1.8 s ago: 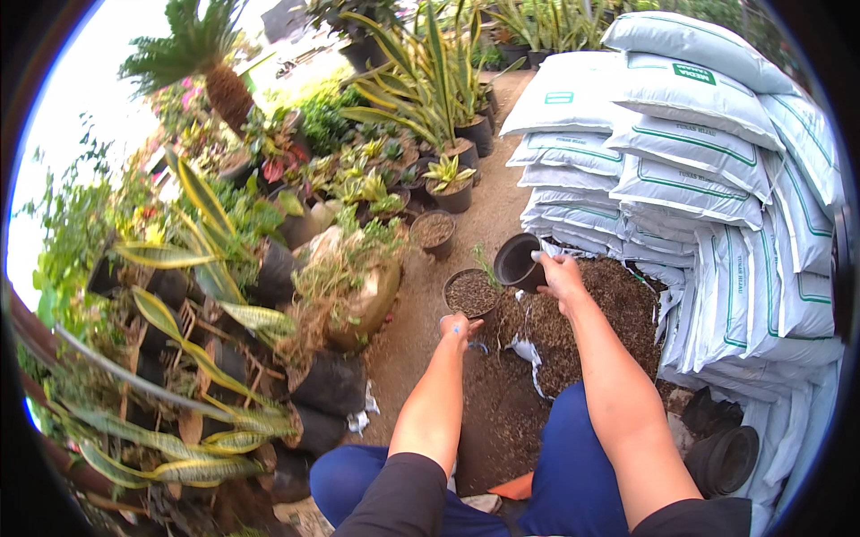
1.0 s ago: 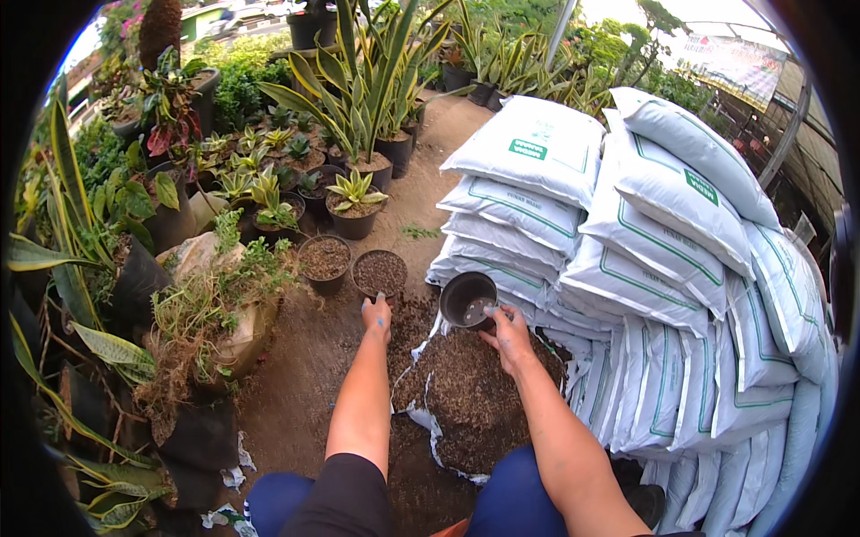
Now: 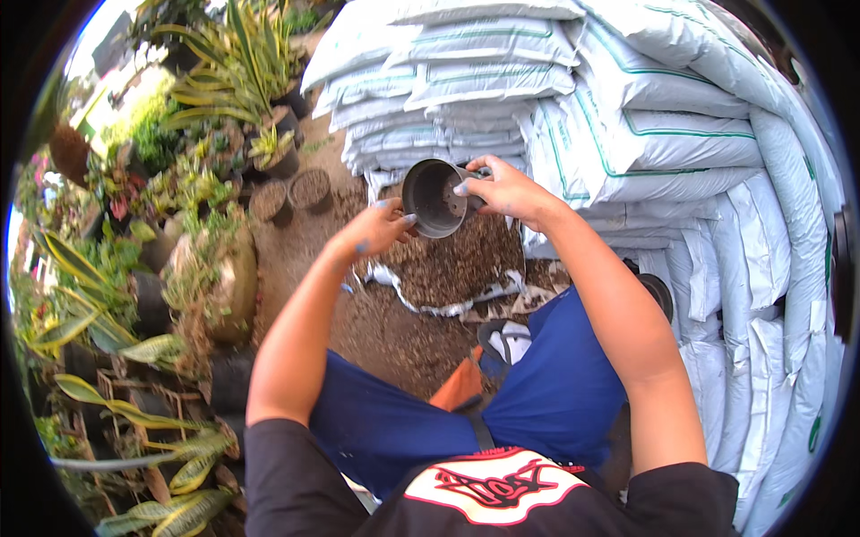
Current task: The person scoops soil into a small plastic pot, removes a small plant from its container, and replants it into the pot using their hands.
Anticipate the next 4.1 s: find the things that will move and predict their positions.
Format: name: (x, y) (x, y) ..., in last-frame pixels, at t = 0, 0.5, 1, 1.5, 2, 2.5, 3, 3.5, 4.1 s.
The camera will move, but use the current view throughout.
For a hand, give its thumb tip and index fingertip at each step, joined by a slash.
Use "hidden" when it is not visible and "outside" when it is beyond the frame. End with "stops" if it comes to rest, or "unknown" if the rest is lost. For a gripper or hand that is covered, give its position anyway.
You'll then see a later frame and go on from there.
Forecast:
small black plastic pot: (438, 197) (406, 330) (411, 331) (411, 331) hidden hidden hidden hidden hidden
wider dark grey plastic pot: (654, 295) (654, 295) (654, 295) (654, 295) (645, 308) (649, 307) (651, 311) (664, 307) (660, 257)
left hand: (413, 217)/(412, 216) (388, 291)/(385, 277) (387, 250)/(392, 232) (577, 212)/(583, 200) (593, 326)/(604, 312) (593, 325)/(614, 314) (592, 327)/(618, 312) (625, 303)/(613, 290) (578, 249)/(577, 241)
right hand: (459, 190)/(469, 174) (422, 322)/(426, 317) (427, 267)/(434, 251) (620, 247)/(624, 233) (629, 329)/(635, 317) (625, 329)/(624, 328) (629, 330)/(630, 329) (638, 326)/(639, 322) (598, 310)/(607, 306)

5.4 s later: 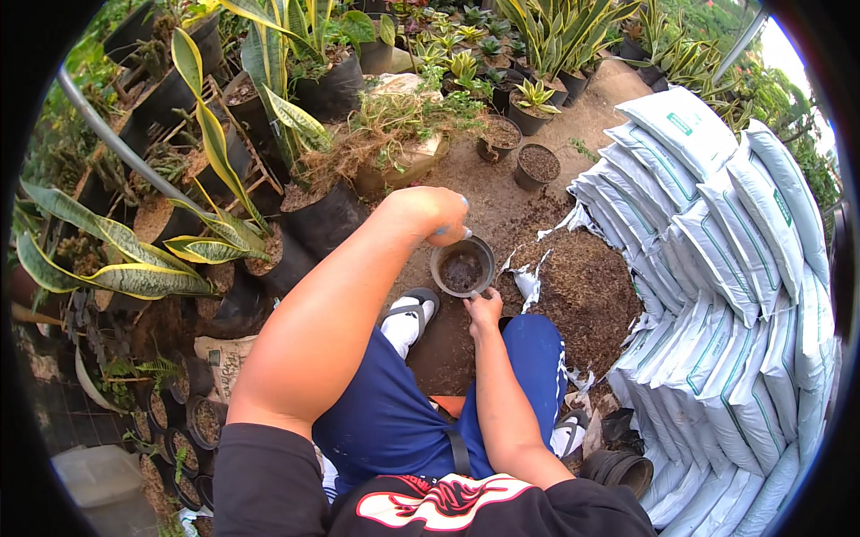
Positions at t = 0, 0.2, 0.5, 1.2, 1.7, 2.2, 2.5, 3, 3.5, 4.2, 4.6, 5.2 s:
small black plastic pot: hidden hidden hidden (489, 335) (527, 284) (639, 318) (640, 304) (643, 320) (602, 362) (579, 340) (581, 326) (610, 341)
wider dark grey plastic pot: (462, 267) (467, 267) (481, 253) stops
left hand: (460, 236)/(455, 213) (474, 238)/(470, 215) (492, 245)/(495, 223) (535, 281)/(542, 263) (549, 282)/(558, 234) (634, 297)/(647, 284) (638, 281)/(646, 272) (636, 290)/(630, 286) (592, 301)/(600, 272) (586, 300)/(587, 269) (601, 315)/(591, 301) (601, 293)/(600, 282)
right hand: (472, 290)/(484, 284) (474, 291)/(486, 286) (480, 292)/(492, 280) (507, 336)/(516, 321) (554, 301)/(557, 297) (670, 344)/(657, 318) (665, 331)/(655, 319) (652, 333)/(641, 345) (607, 359)/(606, 392) (574, 333)/(591, 358) (577, 320)/(593, 344) (603, 340)/(615, 359)

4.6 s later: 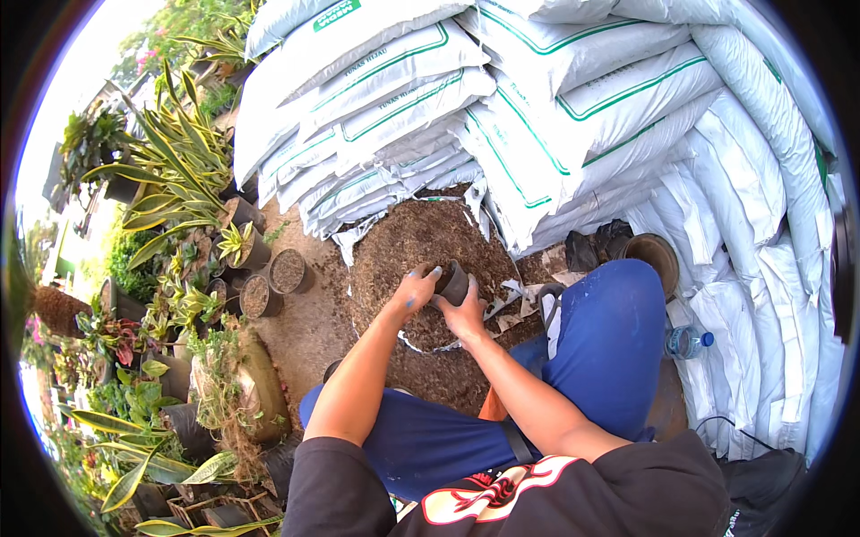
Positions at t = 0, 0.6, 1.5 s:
small black plastic pot: (451, 282) (473, 260) (427, 253)
left hand: (439, 268)/(428, 265) (420, 256)/(412, 248) (384, 272)/(387, 257)
right hand: (435, 298)/(475, 275) (465, 277)/(498, 257) (432, 283)/(440, 233)

